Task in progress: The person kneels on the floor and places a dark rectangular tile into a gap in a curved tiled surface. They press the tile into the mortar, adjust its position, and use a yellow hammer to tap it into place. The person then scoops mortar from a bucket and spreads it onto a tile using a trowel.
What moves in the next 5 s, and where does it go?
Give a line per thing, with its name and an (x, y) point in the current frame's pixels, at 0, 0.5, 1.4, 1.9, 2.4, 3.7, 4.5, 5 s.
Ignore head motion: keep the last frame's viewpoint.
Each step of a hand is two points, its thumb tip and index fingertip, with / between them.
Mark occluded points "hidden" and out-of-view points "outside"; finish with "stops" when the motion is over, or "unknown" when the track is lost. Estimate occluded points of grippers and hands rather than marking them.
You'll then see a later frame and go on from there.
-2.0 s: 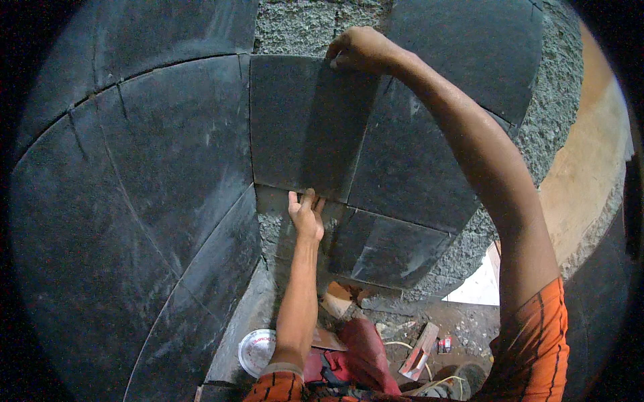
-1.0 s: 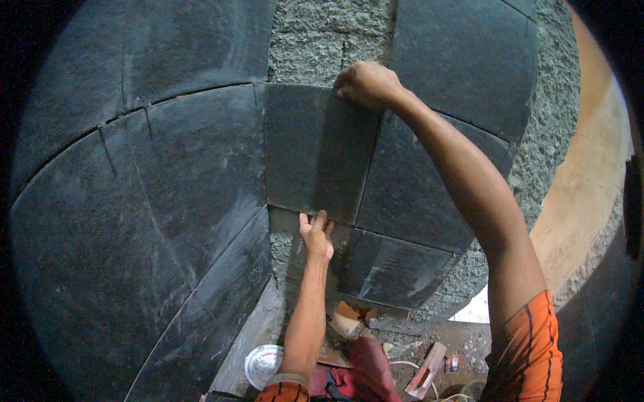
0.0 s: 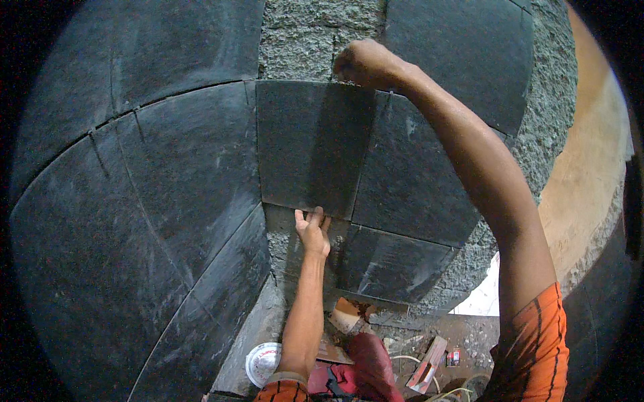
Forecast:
right hand: (345, 71)/(342, 67) (355, 72)/(352, 70) (544, 156)/(555, 149) (540, 160)/(550, 150) stops

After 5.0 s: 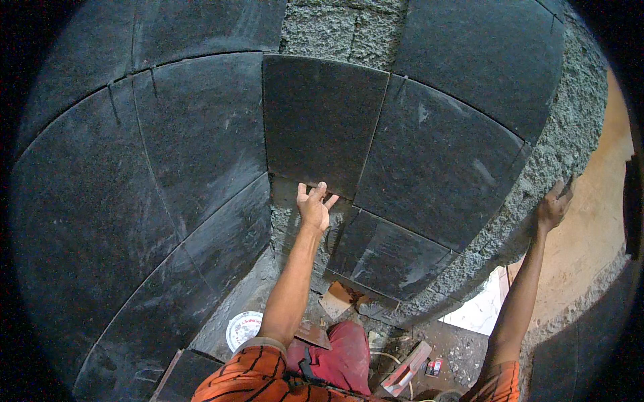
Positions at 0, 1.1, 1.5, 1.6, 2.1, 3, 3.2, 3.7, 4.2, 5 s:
right hand: (562, 181)/(573, 177) (547, 126)/(558, 115) (375, 58)/(376, 57) (372, 60)/(375, 58) stops

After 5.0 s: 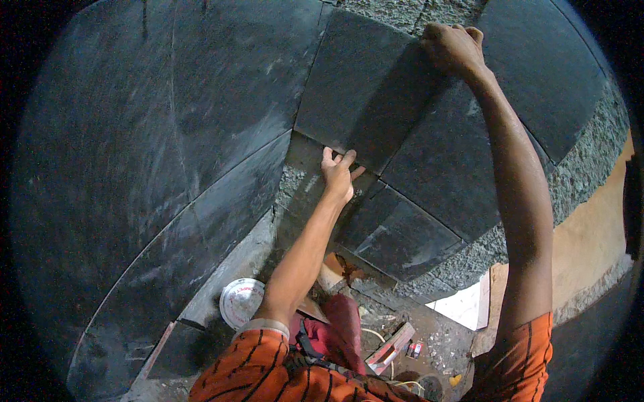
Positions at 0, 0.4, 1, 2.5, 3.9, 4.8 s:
left hand: (354, 151)/(343, 143) (353, 150)/(342, 143) (349, 149)/(339, 142) (347, 143)/(341, 138) (339, 137)/(335, 138) (343, 142)/(335, 145)
right hand: (427, 41)/(431, 39) (426, 39)/(430, 35) (427, 40)/(428, 38) (430, 43)/(431, 38) (427, 42)/(423, 38) (589, 166)/(597, 162)

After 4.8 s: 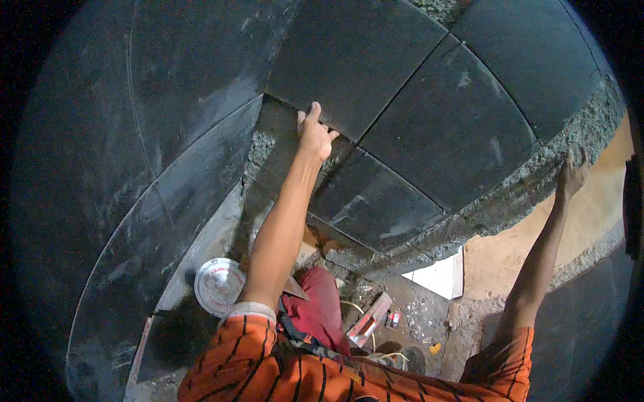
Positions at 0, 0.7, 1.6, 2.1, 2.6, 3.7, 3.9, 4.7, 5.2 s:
right hand: (570, 148)/(578, 145) (563, 149)/(574, 146) (537, 153)/(536, 152) stops

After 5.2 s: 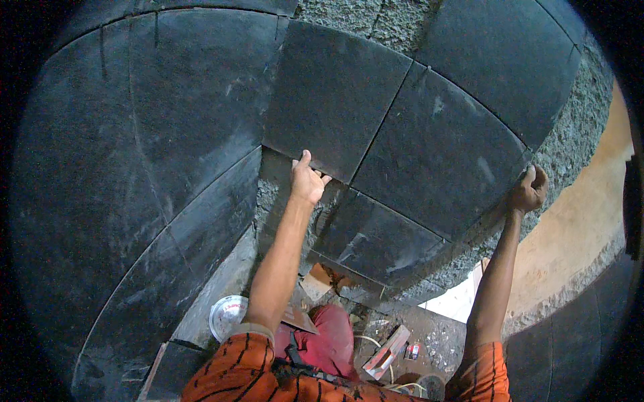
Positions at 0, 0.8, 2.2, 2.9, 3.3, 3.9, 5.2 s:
dark rectangular tile: (333, 99) (328, 101) (322, 105) (323, 103) (321, 104) (325, 104) (333, 101)

